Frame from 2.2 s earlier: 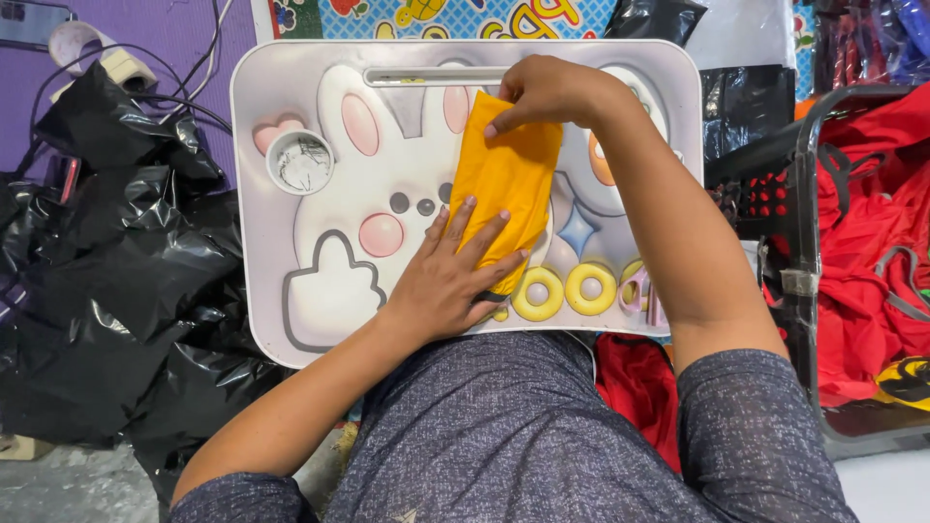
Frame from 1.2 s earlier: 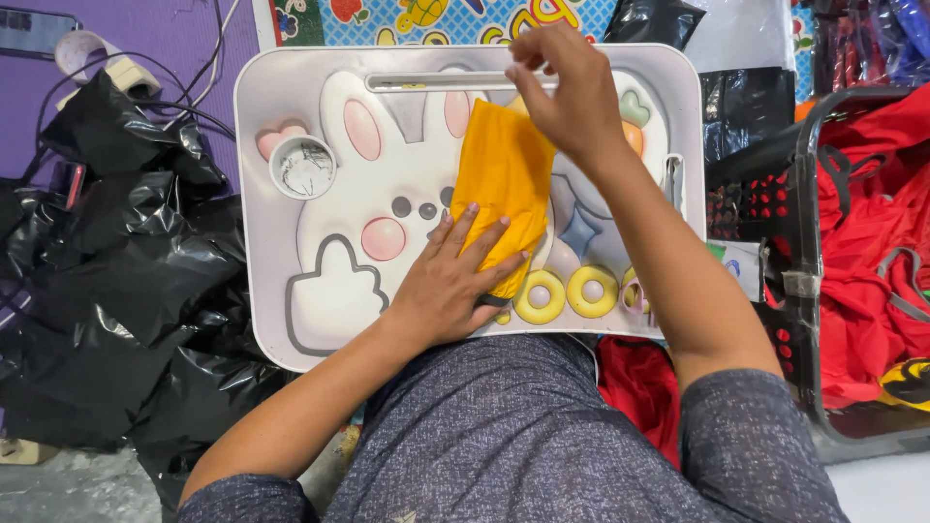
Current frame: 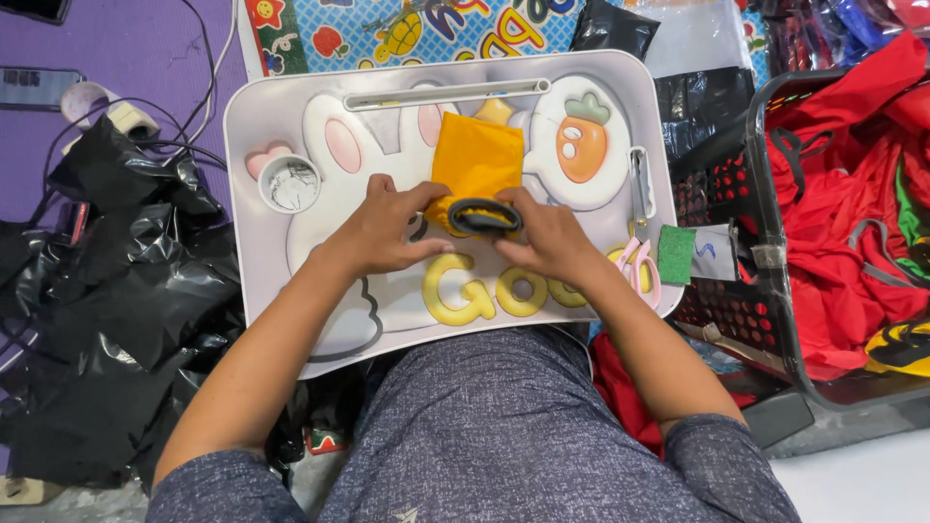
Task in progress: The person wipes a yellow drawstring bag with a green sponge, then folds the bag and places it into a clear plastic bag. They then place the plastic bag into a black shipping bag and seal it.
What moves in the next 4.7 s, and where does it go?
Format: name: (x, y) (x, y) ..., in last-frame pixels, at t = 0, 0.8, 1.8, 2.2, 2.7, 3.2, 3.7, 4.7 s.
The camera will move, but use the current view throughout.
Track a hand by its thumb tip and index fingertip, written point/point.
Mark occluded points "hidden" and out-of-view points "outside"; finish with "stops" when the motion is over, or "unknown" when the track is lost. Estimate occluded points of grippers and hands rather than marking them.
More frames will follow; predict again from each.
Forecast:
yellow drawstring bag: (477, 174) (476, 167) (477, 174) (481, 160) (462, 195) (461, 179) (471, 180) (470, 172)
left hand: (445, 246)/(448, 199) (445, 166)/(440, 165) (478, 228)/(477, 144) (457, 176)/(465, 147) (420, 164)/(397, 153) (480, 210)/(471, 144) (495, 205)/(487, 151) (499, 195)/(496, 147)
right hand: (493, 245)/(497, 201) (489, 190)/(482, 148) (480, 229)/(479, 154) (505, 182)/(490, 158) (485, 161)/(495, 158) (460, 191)/(464, 137) (523, 116)/(529, 88) (631, 94)/(645, 87)

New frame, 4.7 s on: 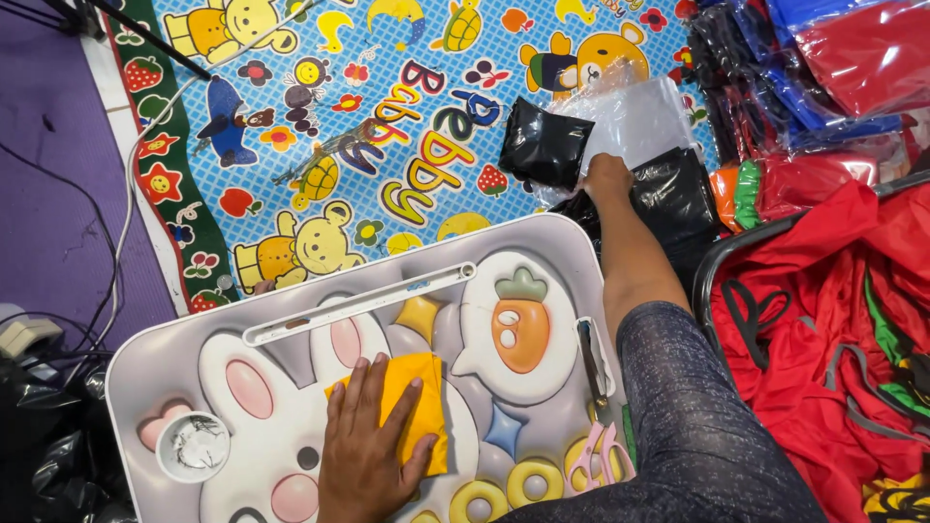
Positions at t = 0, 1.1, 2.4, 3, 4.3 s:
yellow drawstring bag: (392, 417) (385, 437) (409, 514) (419, 510) (530, 508)
clear plastic bag: (622, 128) (504, 152) (355, 420) (315, 438) (320, 443)
left hand: (431, 434)/(418, 379) (409, 461)/(391, 416) (338, 511)/(325, 486) outside/(247, 521) (358, 491)/(361, 481)
right hand: (578, 187)/(592, 176) (540, 139)/(532, 142) (425, 505)/(449, 479) (434, 517)/(459, 473) (543, 513)/(572, 473)

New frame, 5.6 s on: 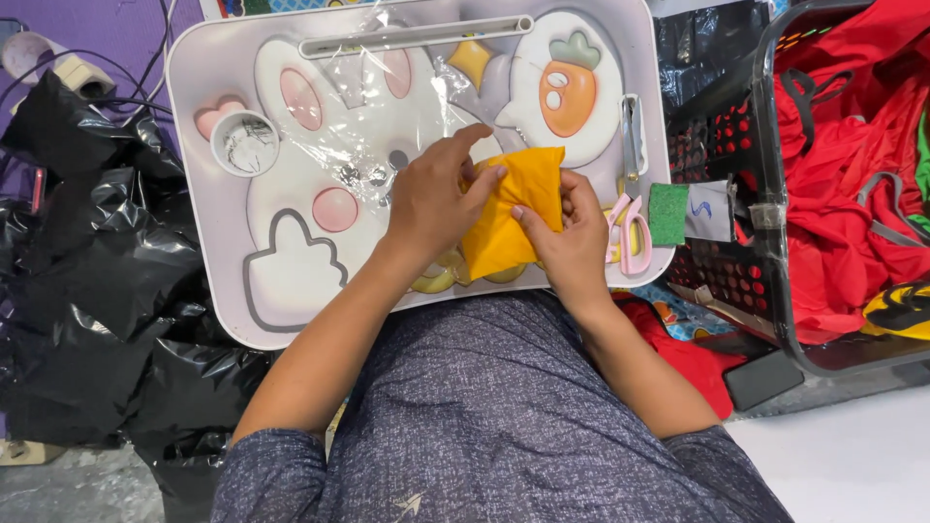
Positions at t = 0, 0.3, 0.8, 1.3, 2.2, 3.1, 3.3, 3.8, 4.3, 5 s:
yellow drawstring bag: (511, 208) (502, 222) (501, 214) (478, 192) (500, 176) (480, 201) (478, 204) (478, 173) (468, 194) (493, 130)
clear plastic bag: (385, 116) (387, 117) (401, 110) (379, 97) (414, 86) (422, 89) (424, 89) (448, 110) (452, 141) (500, 118)
left hand: (495, 167)/(486, 137) (492, 148)/(488, 149) (500, 194)/(514, 169) (405, 153)/(388, 118) (494, 126)/(489, 129) (473, 139)/(475, 137) (478, 148)/(479, 149) (499, 202)/(497, 200) (434, 161)/(404, 125) (510, 201)/(476, 147)
right hand: (514, 206)/(545, 171) (503, 215)/(531, 174) (502, 204)/(506, 170) (500, 187)/(514, 148) (512, 173)/(526, 132) (485, 192)/(485, 170) (490, 198)/(485, 186) (535, 182)/(504, 156) (516, 178)/(515, 146) (526, 183)/(537, 164)

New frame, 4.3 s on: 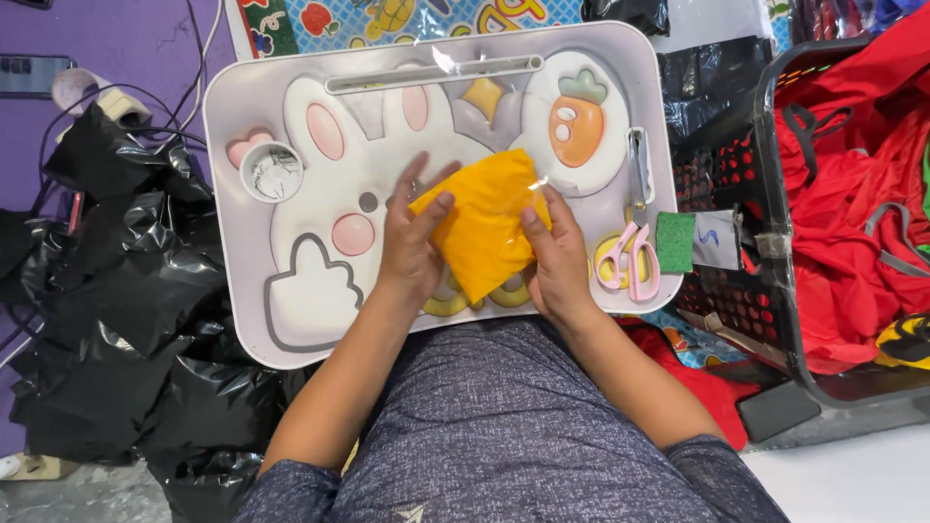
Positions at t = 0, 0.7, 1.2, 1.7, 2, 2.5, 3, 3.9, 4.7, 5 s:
yellow drawstring bag: (482, 221) (507, 162) (484, 186) (498, 164) (510, 150) (522, 172) (497, 202) (424, 186) (427, 179) (463, 185)
clear plastic bag: (468, 171) (514, 150) (492, 176) (509, 167) (530, 174) (538, 184) (516, 203) (483, 174) (479, 140) (490, 128)
left hand: (451, 191)/(423, 156) (523, 229)/(490, 177) (470, 197)/(445, 130) (508, 219)/(474, 153) (552, 248)/(508, 174) (406, 195)/(424, 137) (492, 222)/(496, 170) (427, 205)/(417, 170) (437, 181)/(412, 179) (437, 212)/(410, 192)
right hand: (528, 207)/(527, 176) (537, 212)/(548, 194) (525, 217)/(524, 201) (529, 224)/(548, 199) (537, 210)/(561, 195) (557, 210)/(568, 181) (531, 239)/(547, 214) (643, 170)/(555, 155) (481, 219)/(491, 199) (491, 205)/(511, 175)

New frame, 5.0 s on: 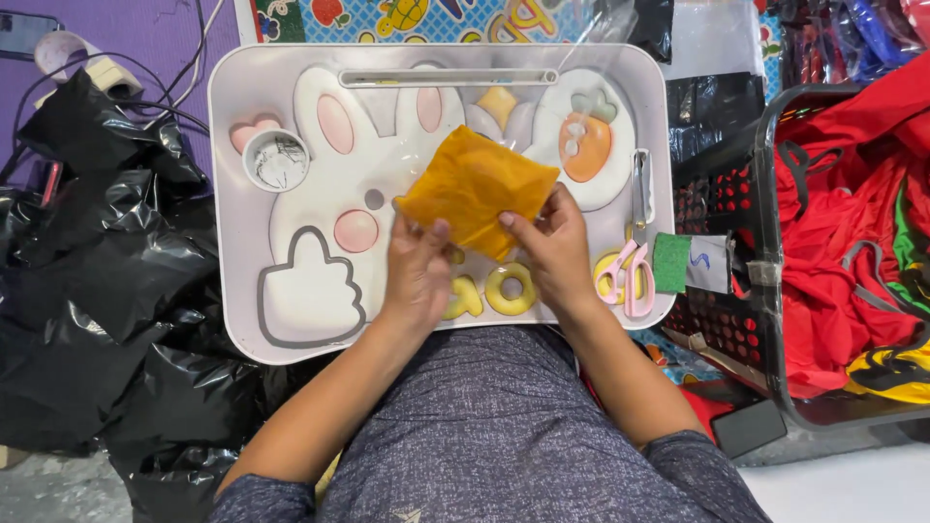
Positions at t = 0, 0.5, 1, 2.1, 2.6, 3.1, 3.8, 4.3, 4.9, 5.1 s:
yellow drawstring bag: (477, 192) (489, 232) (481, 233) (474, 254) (476, 254) (476, 259) (457, 250) stops
clear plastic bag: (509, 138) (480, 178) (464, 185) (453, 195) (461, 192) (457, 198) (442, 193) stops
left hand: (450, 217)/(422, 194) (414, 205)/(410, 200) (436, 186)/(424, 182) (405, 183)/(404, 174) (400, 198)/(418, 184) (433, 218)/(421, 180) (427, 217)/(405, 181) (459, 307)/(465, 231) (428, 342)/(452, 244) (414, 317)/(451, 246)
right hand: (503, 215)/(524, 186) (525, 223)/(565, 172) (478, 268)/(480, 213) (497, 265)/(507, 212) (518, 231)/(538, 230) (518, 225)/(541, 212) (462, 316)/(448, 252) (462, 309)/(445, 251) (469, 315)/(451, 247) (480, 301)/(455, 247)

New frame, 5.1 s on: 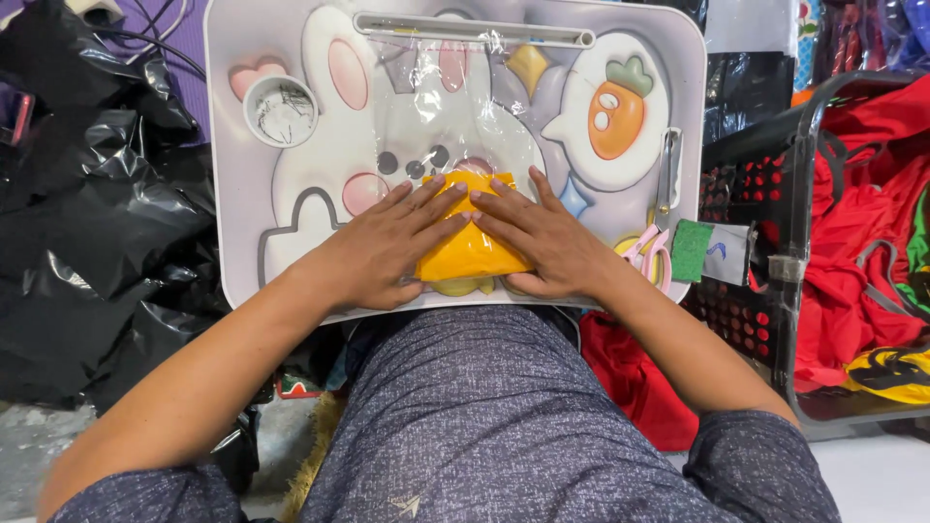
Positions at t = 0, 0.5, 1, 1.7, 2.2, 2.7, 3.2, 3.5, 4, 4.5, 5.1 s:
yellow drawstring bag: (471, 227) (473, 196) (466, 138) (468, 134) (462, 130) (479, 121) (480, 125) (480, 127) (476, 124) (479, 126) (490, 126)
clear plastic bag: (459, 157) (463, 139) (459, 119) (460, 118) (447, 117) (466, 99) (472, 105) (471, 103) (470, 101) (477, 104) (486, 112)
left hand: (425, 292)/(468, 220) (419, 207)/(447, 171) (406, 141)/(402, 108) (390, 120)/(385, 99) (356, 125)/(327, 87) (478, 132)/(457, 68) (472, 131)/(459, 75) (471, 127)/(459, 73) (475, 130)/(461, 75) (481, 133)/(464, 82) (484, 135)/(466, 90)
right hand: (497, 281)/(474, 221) (520, 271)/(504, 172) (509, 141)/(518, 127) (529, 123)/(550, 110) (453, 168)/(449, 100) (457, 169)/(455, 99) (457, 170)/(460, 98) (457, 169)/(460, 96) (466, 167)/(465, 98) (467, 171)/(465, 98) (741, 27)/(740, 17)

